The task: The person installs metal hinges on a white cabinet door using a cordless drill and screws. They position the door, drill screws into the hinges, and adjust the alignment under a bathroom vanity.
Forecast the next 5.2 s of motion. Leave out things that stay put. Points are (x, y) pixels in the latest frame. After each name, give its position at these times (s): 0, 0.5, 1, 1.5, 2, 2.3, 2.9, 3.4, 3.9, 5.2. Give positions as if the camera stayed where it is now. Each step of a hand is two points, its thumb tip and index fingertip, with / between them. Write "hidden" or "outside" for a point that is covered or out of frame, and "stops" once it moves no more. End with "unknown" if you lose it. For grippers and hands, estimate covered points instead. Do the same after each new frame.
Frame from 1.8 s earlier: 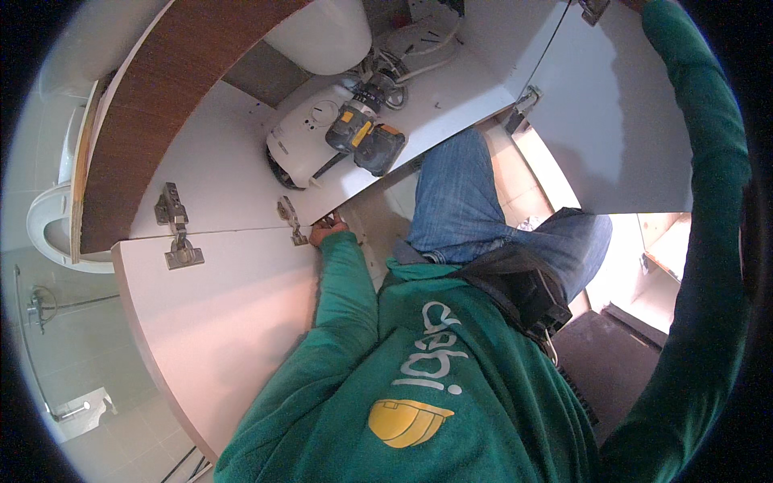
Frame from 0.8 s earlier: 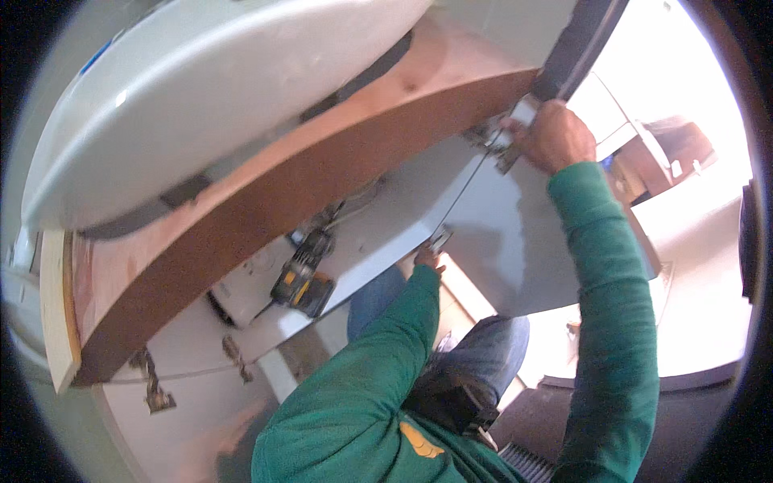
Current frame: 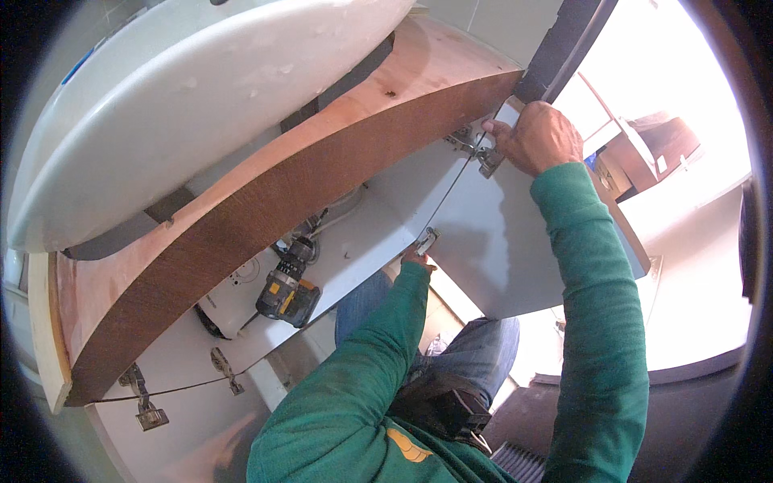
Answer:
grey and yellow cordless drill: (287, 286) (287, 286) (287, 286) (287, 286) (282, 283) (280, 283) (384, 272) (397, 260) (355, 271) (291, 290)
white cabinet door with metal hinges: (507, 235) (503, 239) (502, 240) (499, 248) (501, 246) (492, 245) (499, 245) (504, 246) (499, 246) hidden
left hand: (423, 240)/(421, 237) (426, 246)/(419, 244) (412, 244)/(418, 247) (292, 323)/(271, 329) (301, 289)/(291, 281) (299, 286)/(290, 280) (398, 281)/(392, 269) (416, 266)/(409, 261) (371, 284)/(365, 269) (299, 295)/(288, 286)
right hand: (489, 125)/(528, 139) (489, 123)/(528, 142) (494, 123)/(533, 133) (496, 126)/(531, 125) (497, 122)/(530, 120) (491, 122)/(525, 120) (486, 123)/(520, 119) (495, 124)/(529, 121) (495, 123)/(532, 124) unknown

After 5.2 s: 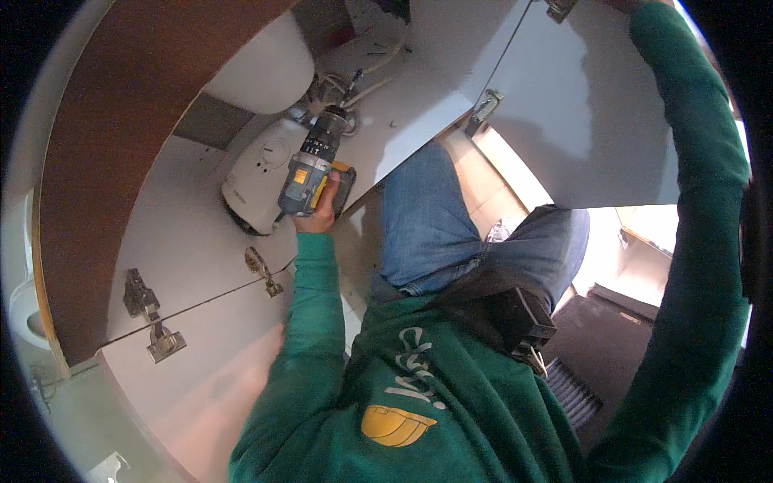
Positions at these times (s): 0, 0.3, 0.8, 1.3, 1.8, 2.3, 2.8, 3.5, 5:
grey and yellow cordless drill: (314, 169) (300, 186) stops
white cabinet door with metal hinges: hidden hidden hidden (584, 111) (586, 108) (587, 112) (581, 109) (588, 108) (592, 95)
left hand: (334, 177)/(321, 168) (323, 189)/(313, 183) (334, 198)/(302, 197) (383, 221)/(373, 225) (458, 124)/(471, 133) (465, 113)/(473, 117) (457, 101)/(469, 109) (456, 99)/(469, 99) (576, 198)/(570, 196)

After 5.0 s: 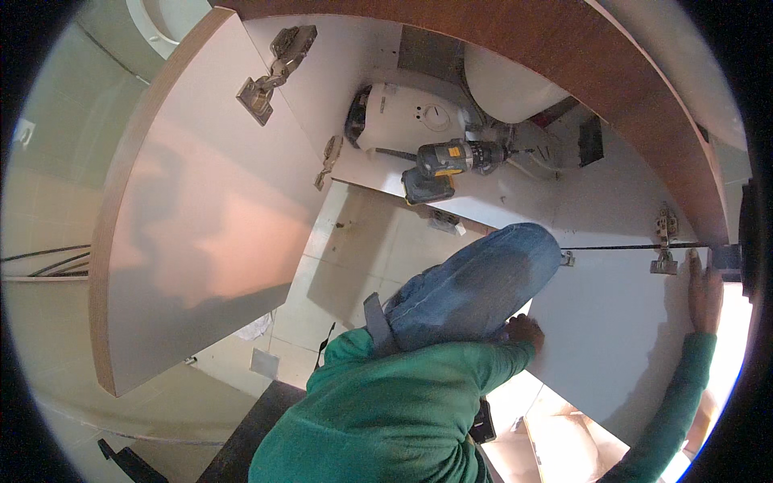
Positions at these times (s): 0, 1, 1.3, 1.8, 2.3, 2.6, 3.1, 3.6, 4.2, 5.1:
white cabinet door with metal hinges: (618, 324) (640, 325) (644, 323) (638, 337) (625, 337) (627, 339) (622, 333) (623, 339) (628, 340) (630, 337)
small white shim: hidden hidden hidden (487, 216) (611, 236) (609, 238) stops
left hand: (548, 363)/(544, 359) (458, 230)/(470, 220) (450, 230)/(459, 222) (489, 210)/(485, 210) (605, 237)/(607, 228) (603, 243)/(605, 234) (605, 241)/(605, 235) (603, 243)/(607, 238) (606, 244)/(609, 238) (606, 248)/(603, 243)
right hand: (698, 256)/(713, 245) (692, 258)/(691, 286) (693, 262)/(691, 293) (694, 255)/(690, 283) (694, 250)/(694, 264) (695, 246)/(694, 272) (693, 246)/(693, 273) (691, 256)/(695, 276) (694, 260)/(697, 283) (695, 258)/(700, 268)

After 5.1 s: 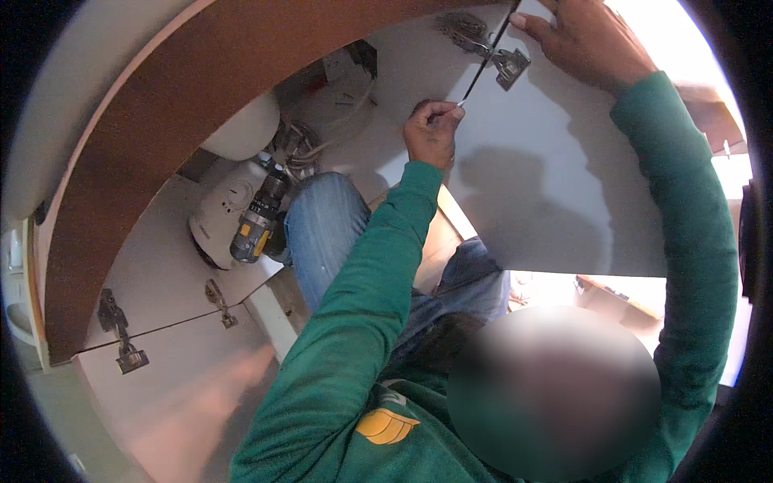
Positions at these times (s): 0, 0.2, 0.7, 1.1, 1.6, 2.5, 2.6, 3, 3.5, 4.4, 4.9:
small white shim: (459, 104) (464, 106) (464, 106) (464, 103) (459, 103) (460, 104) (457, 105) (452, 142) hidden hidden (450, 104)
left hand: (459, 114)/(453, 113) (462, 115)/(455, 112) (455, 165)/(444, 162) (457, 112)/(451, 107) (457, 112)/(450, 105) (455, 112)/(447, 110) (451, 113)/(445, 111) (435, 148)/(430, 138) outside/(541, 481) (518, 446)/(514, 427) (444, 118)/(438, 111)
right hand: (531, 23)/(553, 23) (519, 18)/(542, 3) (520, 19)/(567, 46) (525, 27)/(576, 51) (529, 23)/(566, 28) (520, 25)/(556, 43) (520, 26)/(549, 34) (520, 29)/(549, 44) (515, 18)/(559, 43) (518, 26)/(550, 38) (509, 17)/(560, 45)

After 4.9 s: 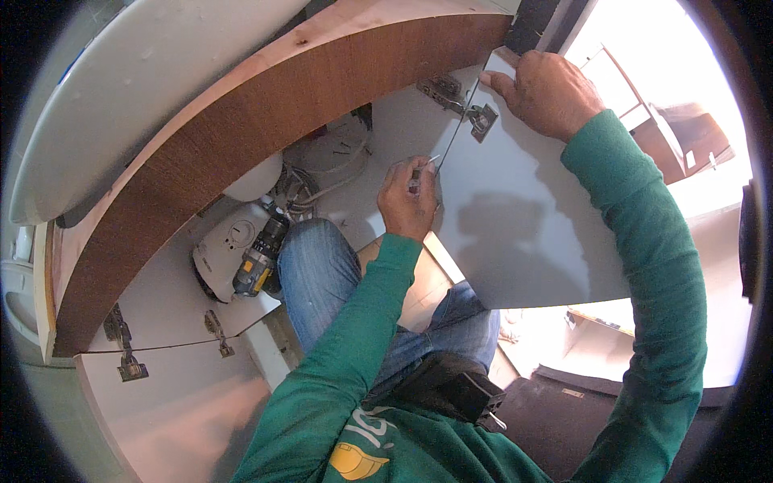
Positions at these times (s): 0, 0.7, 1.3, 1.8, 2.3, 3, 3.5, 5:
left hand: (430, 170)/(425, 164) (438, 175)/(433, 170) (436, 175)/(436, 169) (437, 175)/(436, 169) (439, 173)/(435, 170) (444, 178)/(436, 171) (409, 239)/(408, 236) (431, 220)/(431, 218)
right hand: (485, 75)/(533, 95) (489, 72)/(533, 93) (493, 74)/(532, 89) (487, 77)/(529, 84) (519, 100)/(534, 76) (508, 77)/(505, 43) (523, 80)/(517, 46) (522, 84)/(528, 59)

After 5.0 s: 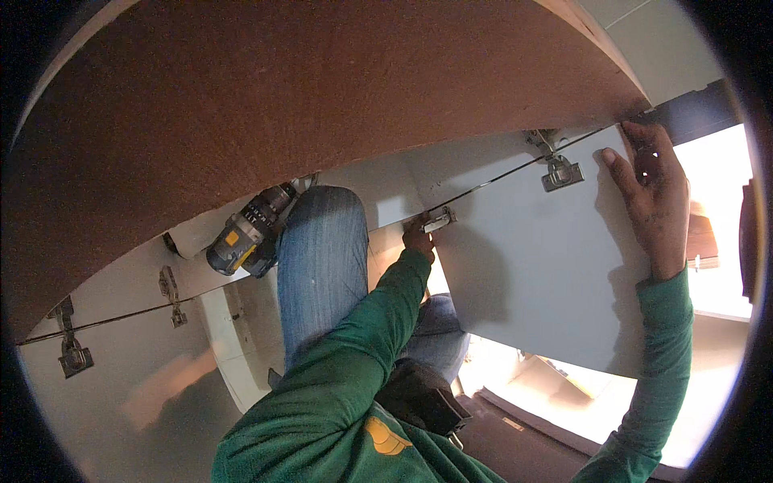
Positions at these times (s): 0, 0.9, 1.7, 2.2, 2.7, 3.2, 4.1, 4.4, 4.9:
white cabinet door with metal hinges: (551, 260) (548, 248) (549, 262) (523, 255) (530, 254) (534, 260) (542, 265) (537, 258) (545, 264)
left hand: (424, 218)/(423, 214) (422, 215)/(425, 210) (437, 182)/(427, 180) (371, 289)/(349, 268) (417, 225)/(412, 188) (512, 104)/(511, 85) (502, 132)/(502, 118) (503, 127)/(508, 115) (509, 133)/(516, 126)
right hand: (613, 151)/(626, 129) (609, 142)/(624, 114) (604, 137)/(612, 102) (605, 156)/(605, 118) (604, 135)/(611, 110) (607, 142)/(616, 116) stops

